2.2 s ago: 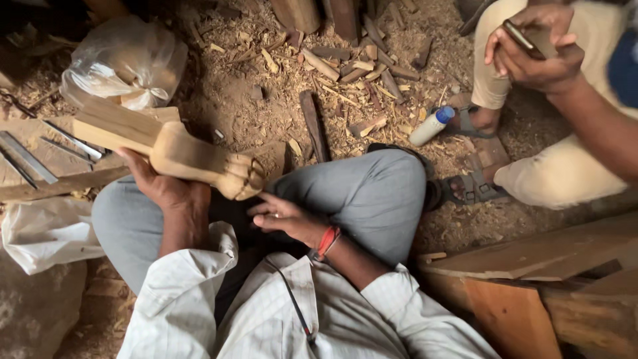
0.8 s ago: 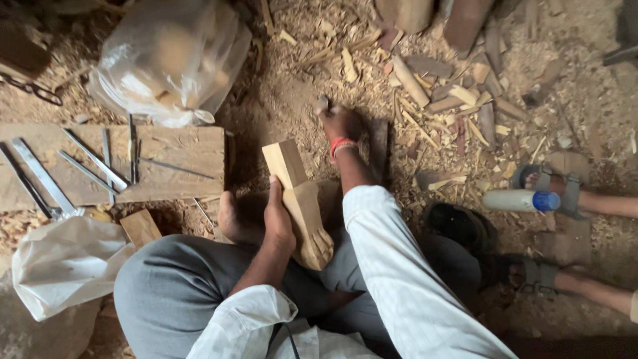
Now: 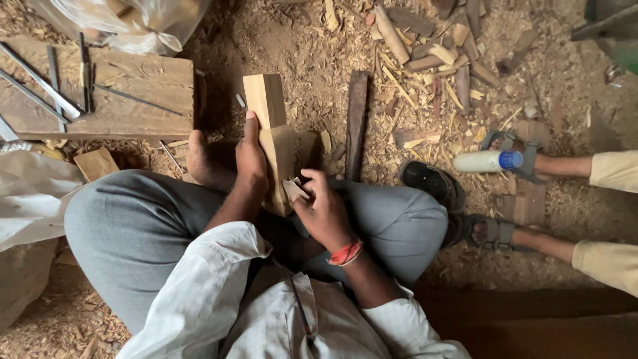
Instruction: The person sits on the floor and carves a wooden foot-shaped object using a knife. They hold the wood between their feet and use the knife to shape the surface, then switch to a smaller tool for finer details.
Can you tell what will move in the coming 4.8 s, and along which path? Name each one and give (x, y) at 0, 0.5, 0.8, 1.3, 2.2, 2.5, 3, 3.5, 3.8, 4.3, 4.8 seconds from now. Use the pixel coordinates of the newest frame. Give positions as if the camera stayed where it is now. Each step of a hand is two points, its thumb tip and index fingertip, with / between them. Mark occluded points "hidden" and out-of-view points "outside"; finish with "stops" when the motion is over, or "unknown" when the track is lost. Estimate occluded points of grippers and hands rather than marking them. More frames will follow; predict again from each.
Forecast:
carved wooden paw-foot leg: (273, 142) (270, 140) (269, 141) (269, 148) (266, 146) (265, 155) (269, 135) (274, 142) (273, 141) (274, 134) (272, 125)
small folded sandpaper piece: (294, 189) (288, 194) (288, 193) (293, 200) (313, 213) (307, 204) (272, 178) (279, 196) (279, 195) (289, 180) (282, 165)
left hand: (247, 117)/(269, 125) (244, 121)/(269, 128) (242, 122)/(267, 126) (238, 121)/(263, 123) (241, 122)/(264, 131) (237, 141)/(261, 138) (262, 135)/(257, 129) (263, 133)/(258, 125) (262, 132)/(260, 122) (263, 130)/(276, 127) (260, 135)/(275, 132)
right hand: (297, 193)/(302, 176) (296, 196)/(299, 192) (289, 196)/(291, 194) (292, 190)/(294, 189) (312, 197)/(313, 186) (306, 195)/(307, 184) (291, 183)/(297, 181) (289, 180)/(292, 178) (294, 181)/(296, 176) (299, 178)/(299, 177) (298, 176)/(300, 172)

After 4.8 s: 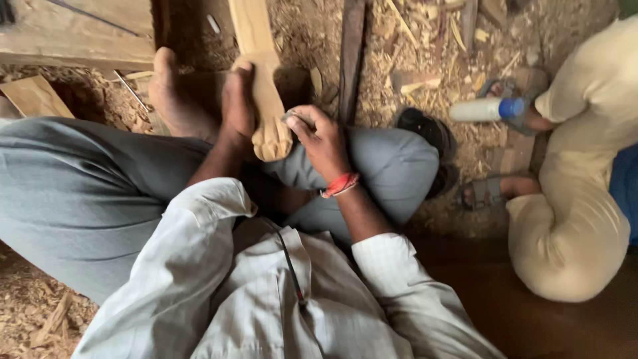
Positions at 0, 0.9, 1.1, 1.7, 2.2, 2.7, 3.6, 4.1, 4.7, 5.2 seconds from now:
carved wooden paw-foot leg: (261, 74) (254, 77) (259, 84) (257, 72) (265, 86) (255, 87) (254, 76) (252, 77) (252, 82) (246, 89)
small folded sandpaper piece: (289, 119) (289, 120) (296, 128) (292, 120) (297, 146) (283, 139) (296, 136) (282, 133) (281, 136) (275, 138)
left hand: (248, 85)/(264, 83) (232, 87)/(252, 77) (230, 83)/(249, 71) (236, 83)/(250, 74) (243, 74)/(250, 68) (242, 73)/(239, 67) (251, 67)/(237, 67) (255, 72)/(231, 66) (251, 73)/(232, 70) (237, 70)/(247, 65)
right hand: (295, 134)/(296, 131) (293, 139)/(292, 136) (296, 138)/(294, 133) (295, 137)/(296, 131) (289, 133)/(290, 127) (285, 133)/(287, 134) (289, 140)/(296, 136) (284, 139)/(289, 137) (280, 138)/(284, 133) (275, 146)/(279, 139)

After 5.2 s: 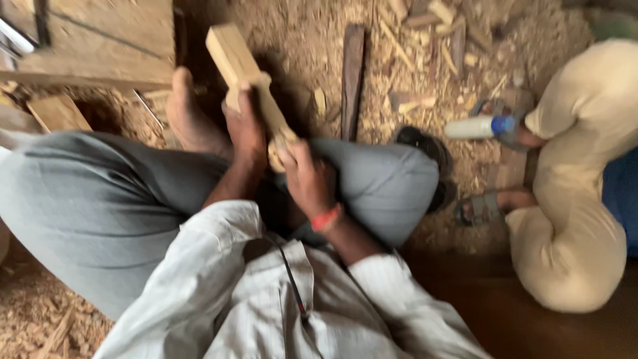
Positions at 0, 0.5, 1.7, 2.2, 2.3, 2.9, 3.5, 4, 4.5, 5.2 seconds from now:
carved wooden paw-foot leg: (253, 98) (255, 90) (258, 92) (257, 101) (263, 98) (263, 103) (257, 96) (262, 96) (260, 102) (267, 105)
small folded sandpaper piece: (282, 143) (278, 130) (287, 132) (284, 149) (289, 155) (285, 157) (279, 138) (279, 135) (280, 141) (299, 153)
left hand: (246, 80)/(254, 76) (240, 84)/(250, 85) (242, 88)/(258, 89) (241, 80)/(258, 85) (242, 80)/(259, 87) (242, 80)/(255, 88) (243, 84)/(257, 87) (244, 82)/(258, 88) (240, 79)/(254, 83) (247, 83)/(259, 92)
right hand: (282, 150)/(285, 143) (291, 155)/(294, 147) (292, 151)/(294, 145) (288, 159)/(287, 147) (288, 160)/(286, 149) (289, 162)/(285, 147) (287, 161)/(288, 152) (288, 153)/(291, 147) (288, 152)/(290, 145) (294, 152)/(297, 144)

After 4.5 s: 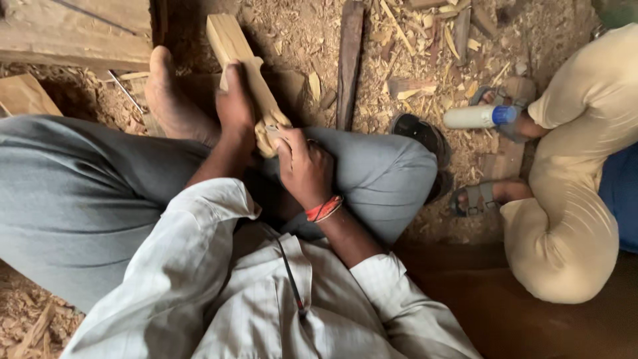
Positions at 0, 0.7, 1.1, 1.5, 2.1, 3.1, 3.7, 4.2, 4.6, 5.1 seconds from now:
carved wooden paw-foot leg: (249, 84) (257, 88) (248, 80) (248, 86) (249, 83) (252, 90) (250, 94) (250, 81) (249, 53) (237, 56)
small folded sandpaper piece: (273, 130) (293, 142) (287, 127) (297, 143) (297, 137) (296, 141) (289, 128) (290, 124) (316, 117) (275, 120)
left hand: (228, 58)/(243, 62) (235, 63)/(249, 73) (231, 70)/(247, 72) (228, 66)/(245, 66) (229, 66)/(247, 69) (233, 70)/(255, 83) (227, 71)/(246, 77) (226, 72)/(246, 83) (235, 59)/(238, 49) (215, 33)/(234, 39)
right hand: (281, 142)/(284, 134) (288, 142)/(291, 133) (287, 138)/(292, 129) (298, 146)/(305, 138) (297, 140)/(298, 133) (296, 145)/(299, 133) (292, 135)/(295, 122) (299, 130)/(299, 122) (311, 118)/(306, 111) (272, 121)/(273, 115)

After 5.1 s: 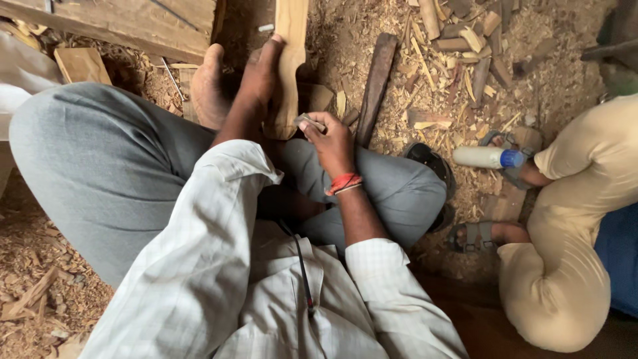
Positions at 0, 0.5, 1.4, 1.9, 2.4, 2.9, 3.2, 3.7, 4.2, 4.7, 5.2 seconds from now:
carved wooden paw-foot leg: (287, 62) (299, 62) (282, 66) (290, 75) (288, 65) (298, 68) (295, 65) (279, 70) (281, 65) (284, 57) (293, 66)
small folded sandpaper piece: (309, 123) (305, 111) (299, 110) (303, 139) (301, 111) (302, 119) (300, 123) (299, 120) (293, 108) (302, 113) (298, 133)
left hand: (274, 39)/(286, 47) (286, 44)/(288, 51) (264, 40)/(280, 46) (269, 42)/(280, 44) (271, 52)/(285, 51) (280, 53)/(282, 60) (276, 48)/(276, 52) (272, 50)/(274, 55) (278, 52)/(284, 55) (279, 48)/(282, 55) (286, 44)/(273, 43)
right hand: (306, 123)/(307, 119) (298, 119)/(301, 116) (302, 119)/(301, 115) (299, 122)/(300, 117) (301, 121)/(306, 117) (301, 124)/(301, 124) (300, 123)/(304, 127) (292, 104)/(296, 103) (299, 114)/(303, 116) (301, 114)/(304, 107) (292, 120)/(295, 120)

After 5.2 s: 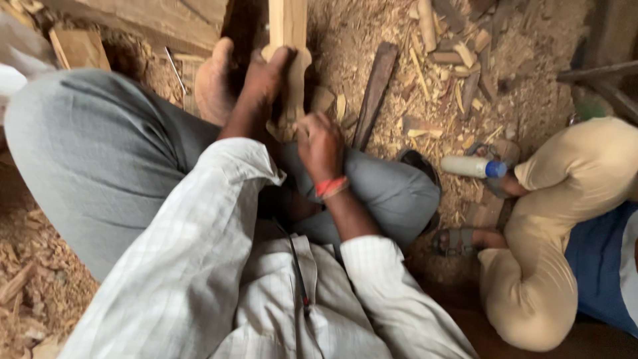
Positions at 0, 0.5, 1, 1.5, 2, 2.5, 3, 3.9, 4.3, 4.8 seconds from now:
carved wooden paw-foot leg: (290, 62) (282, 55) (286, 53) (274, 86) (273, 59) (287, 91) (272, 75) (267, 74) (273, 85) (275, 83)
small folded sandpaper piece: (298, 127) (293, 108) (293, 103) (290, 138) (332, 119) (317, 137) (305, 142) (292, 129) (296, 151) (306, 145)
left hand: (286, 39)/(270, 38) (282, 44)/(270, 42) (281, 48)/(272, 51) (274, 41)/(271, 49) (271, 35)/(269, 45) (271, 57)/(282, 64) (270, 60)/(263, 68) (269, 59)/(257, 71) stops
right hand: (293, 113)/(295, 113) (293, 113)/(296, 113) (291, 116)/(297, 113) (288, 129)/(295, 111) (321, 126)/(323, 124) (316, 137)/(322, 133) (305, 162)/(310, 165) (299, 149)/(303, 154) (299, 148)/(302, 151) (308, 145)/(311, 140)

